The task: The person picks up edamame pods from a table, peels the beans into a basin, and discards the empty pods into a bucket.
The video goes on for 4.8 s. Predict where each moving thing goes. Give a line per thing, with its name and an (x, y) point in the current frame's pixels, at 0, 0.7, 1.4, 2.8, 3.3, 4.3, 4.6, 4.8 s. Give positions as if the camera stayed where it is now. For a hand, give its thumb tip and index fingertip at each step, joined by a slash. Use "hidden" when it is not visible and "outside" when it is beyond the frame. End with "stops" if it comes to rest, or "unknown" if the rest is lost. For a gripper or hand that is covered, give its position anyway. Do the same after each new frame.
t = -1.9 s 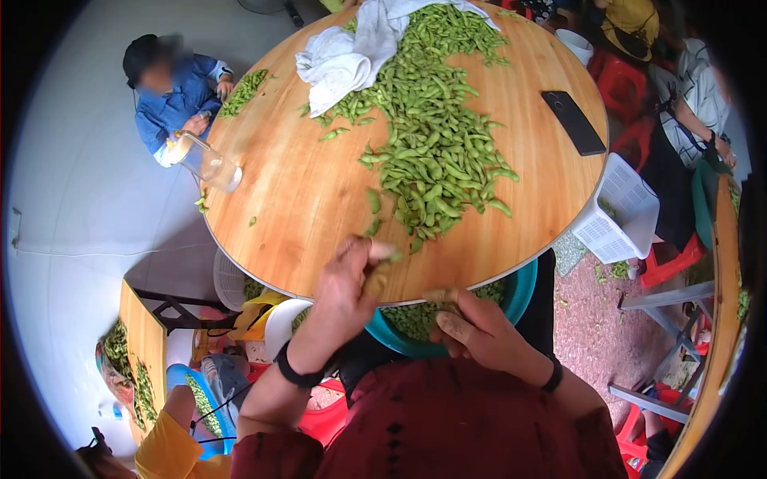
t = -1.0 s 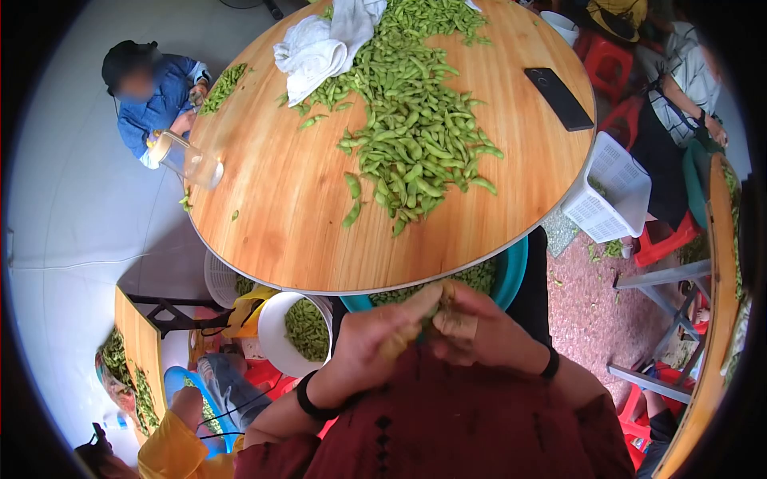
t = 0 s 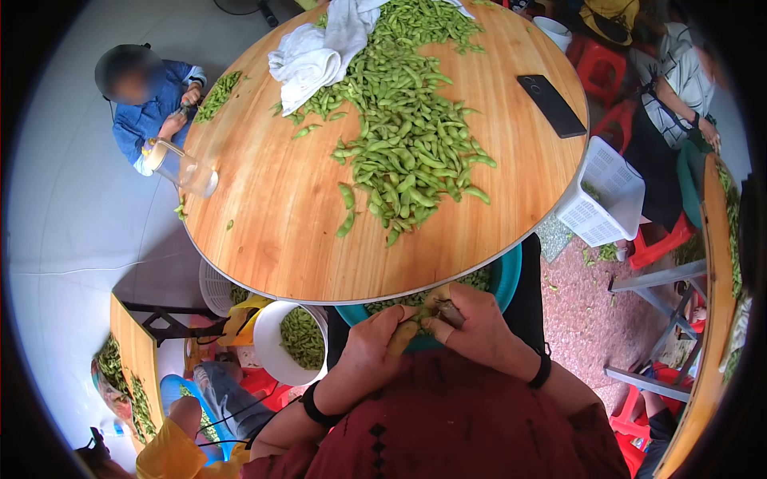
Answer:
green edamame pod: (424, 314) (404, 306) hidden hidden hidden hidden hidden hidden
green edamame pod: hidden hidden hidden (439, 304) (417, 309) hidden hidden hidden
green edamame pod: (346, 224) (346, 224) (346, 224) (346, 224) (346, 224) (361, 236) (415, 288) (412, 289)
left hand: (411, 324)/(416, 310) (401, 317)/(406, 305) (416, 343)/(412, 336) (427, 328)/(418, 322) (412, 324)/(406, 320) (366, 254)/(368, 237) (397, 296)/(400, 281) (395, 295)/(409, 276)
right hand: (429, 322)/(435, 302) (439, 310)/(441, 287) (424, 309)/(426, 318) (443, 320)/(431, 304) (421, 313)/(414, 295) (429, 324)/(419, 312) (419, 309)/(408, 301) (425, 309)/(415, 302)

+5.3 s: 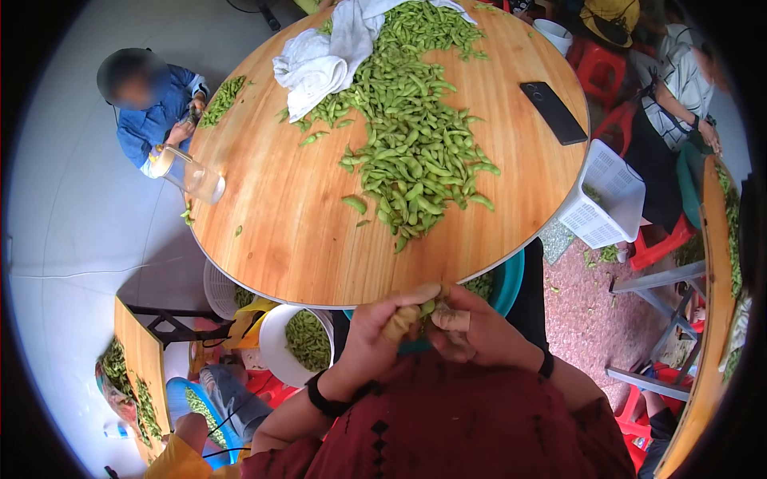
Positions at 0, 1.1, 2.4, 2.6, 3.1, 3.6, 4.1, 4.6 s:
green edamame pod: (355, 204) (355, 204) (416, 289) (424, 290) (433, 308) (431, 307) (436, 313) hidden
left hand: (418, 312)/(427, 284) (416, 329)/(420, 315) (404, 304)/(420, 272) (409, 310)/(425, 269) (421, 326)/(429, 296) (419, 306)/(425, 298) (425, 327)/(427, 311) (370, 324)/(371, 301)
right hand: (435, 313)/(422, 305) (428, 320)/(427, 304) (431, 309)/(420, 297) (438, 309)/(425, 297) (447, 314)/(431, 312) (442, 319)/(435, 315) (440, 323)/(442, 294) (444, 322)/(446, 312)

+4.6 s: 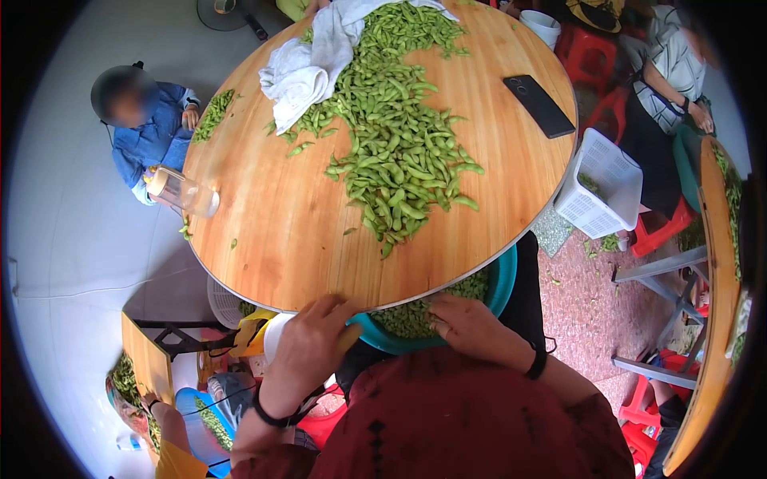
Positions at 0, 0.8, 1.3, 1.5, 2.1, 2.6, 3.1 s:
green edamame pod: hidden hidden (426, 272) (418, 276) (414, 306) (419, 303) (428, 312)
left hand: (357, 329)/(357, 308) (457, 204)/(468, 195) (409, 282)/(427, 256) (405, 286)/(423, 261) (409, 310)/(422, 292) (410, 311)/(405, 301) (416, 319)/(413, 310)
right hand: (433, 325)/(435, 315) (470, 298)/(467, 292) (436, 294)/(422, 285) (429, 295)/(417, 285) (426, 311)/(409, 307) (431, 311)/(420, 312) (428, 324)/(435, 305)

